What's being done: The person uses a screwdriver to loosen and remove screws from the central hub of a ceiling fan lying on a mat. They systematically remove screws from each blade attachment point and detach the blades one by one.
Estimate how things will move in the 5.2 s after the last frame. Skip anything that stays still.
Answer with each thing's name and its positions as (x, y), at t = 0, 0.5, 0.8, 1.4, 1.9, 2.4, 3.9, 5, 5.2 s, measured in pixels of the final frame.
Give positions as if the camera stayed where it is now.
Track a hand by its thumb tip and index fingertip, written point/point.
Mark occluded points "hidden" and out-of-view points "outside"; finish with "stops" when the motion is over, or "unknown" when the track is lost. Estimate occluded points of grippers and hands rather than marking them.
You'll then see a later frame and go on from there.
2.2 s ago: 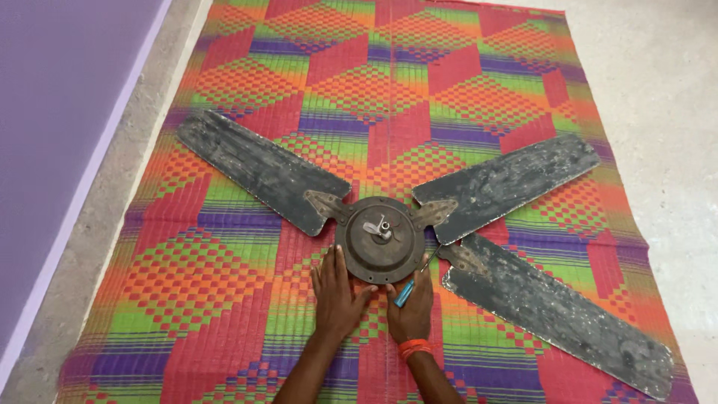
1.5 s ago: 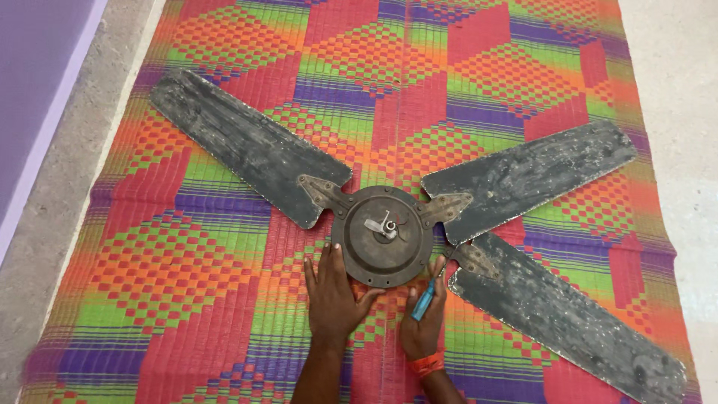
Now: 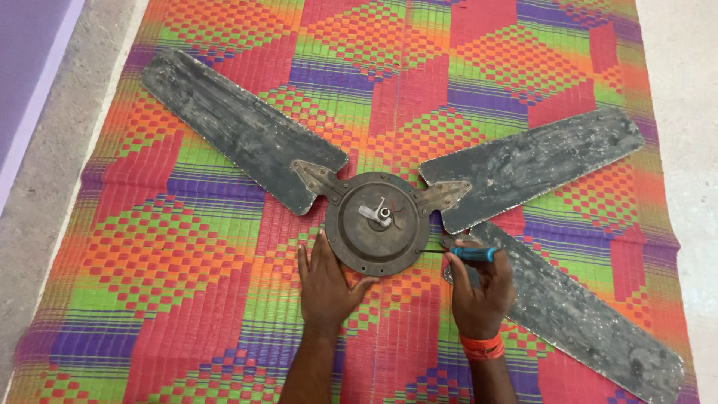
blue-handled screwdriver: (462, 252) (461, 254) (460, 253) (462, 249) (455, 256) (454, 257) (444, 250) (451, 253) (446, 259)
right hand: (451, 257)/(490, 242) (449, 258)/(485, 242) (449, 256)/(485, 239) (454, 253)/(494, 235) (444, 254)/(463, 253) (452, 256)/(477, 255) (443, 251)/(451, 237) (479, 256)/(477, 245) (455, 260)/(468, 262)

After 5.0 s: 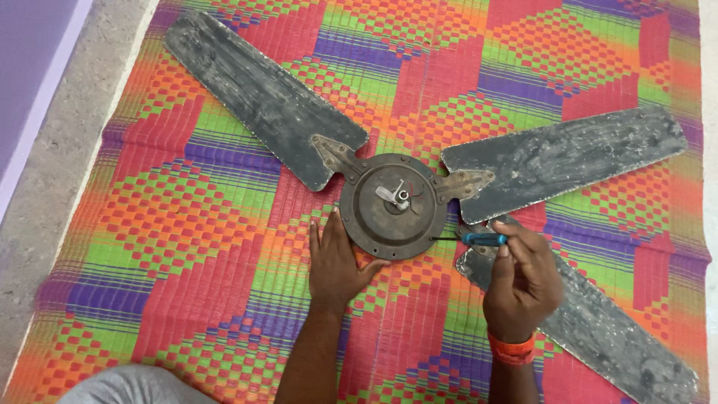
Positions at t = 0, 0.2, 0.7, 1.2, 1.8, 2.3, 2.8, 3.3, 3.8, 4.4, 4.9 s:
right hand: (503, 244)/(503, 233) (477, 246)/(491, 249) (490, 240)/(493, 239) (504, 244)/(505, 234) (490, 235)/(501, 234) (502, 233)/(515, 236) (491, 232)/(497, 233) (491, 233)/(505, 220) (490, 238)/(505, 231) (489, 245)/(506, 246) (490, 236)/(495, 232)

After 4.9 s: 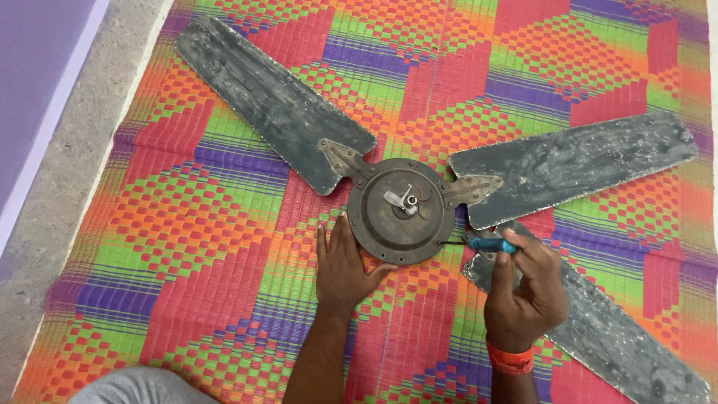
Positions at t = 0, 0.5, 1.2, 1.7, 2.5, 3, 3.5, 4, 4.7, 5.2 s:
blue-handled screwdriver: (480, 244) (481, 247) (486, 245) (482, 248) (466, 247) (503, 249) (501, 247) (507, 249) (489, 239) (491, 233)
small dark screw: (440, 244) (440, 243) (442, 243) (443, 244) hidden hidden (454, 276) stops
right hand: (501, 248)/(507, 245) (504, 252)/(508, 247) (487, 249)/(510, 247) (472, 253)/(503, 239) (438, 245)/(465, 226) (482, 245)/(500, 229) (490, 249)/(496, 233) (491, 248)/(516, 248) (483, 245)/(506, 241) (494, 243)/(515, 233)

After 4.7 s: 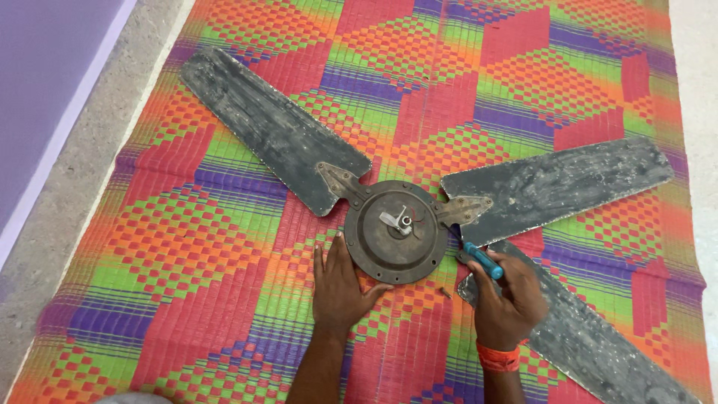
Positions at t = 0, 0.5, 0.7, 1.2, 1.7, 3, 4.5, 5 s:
blue-handled screwdriver: (478, 256) (480, 250) (493, 251) (493, 252) (493, 252) (489, 256) (477, 256) (480, 260)
left hand: (391, 288)/(340, 238) (391, 290)/(338, 238) (385, 283)/(341, 237) (385, 265)/(350, 242) (374, 263)/(351, 226) (429, 229)/(382, 194) (414, 225)/(378, 197) (413, 226)/(378, 196)
right hand: (473, 262)/(494, 257) (483, 260)/(501, 249) (497, 261)/(515, 246) (491, 259)/(521, 240) (489, 256)/(520, 236) (483, 256)/(512, 241) (492, 263)/(503, 257) (493, 264)/(502, 263)

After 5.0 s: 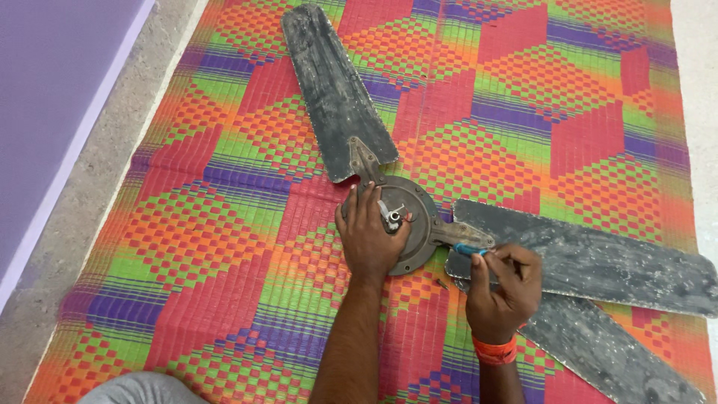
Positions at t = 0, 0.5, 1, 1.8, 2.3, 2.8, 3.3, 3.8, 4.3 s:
right hand: (477, 254)/(485, 253) (477, 252)/(485, 254) (479, 252)/(483, 249) (477, 251)/(486, 253) (462, 255)/(474, 257) (466, 253)/(481, 251) (465, 254)/(479, 252) (479, 256)/(481, 249) (480, 259)/(480, 253)

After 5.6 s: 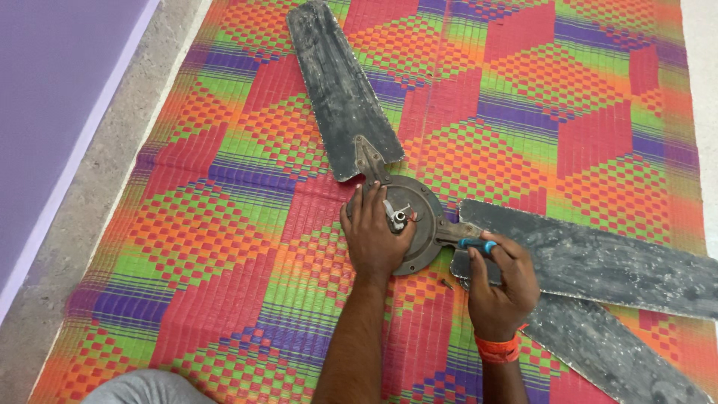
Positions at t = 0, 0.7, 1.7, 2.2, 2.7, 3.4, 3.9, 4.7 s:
right hand: (474, 249)/(487, 245) (484, 250)/(491, 243) (487, 251)/(486, 247) (484, 252)/(488, 249) (483, 256)/(490, 249) (488, 252)/(491, 245) (493, 254)/(493, 248) (480, 255)/(488, 251)

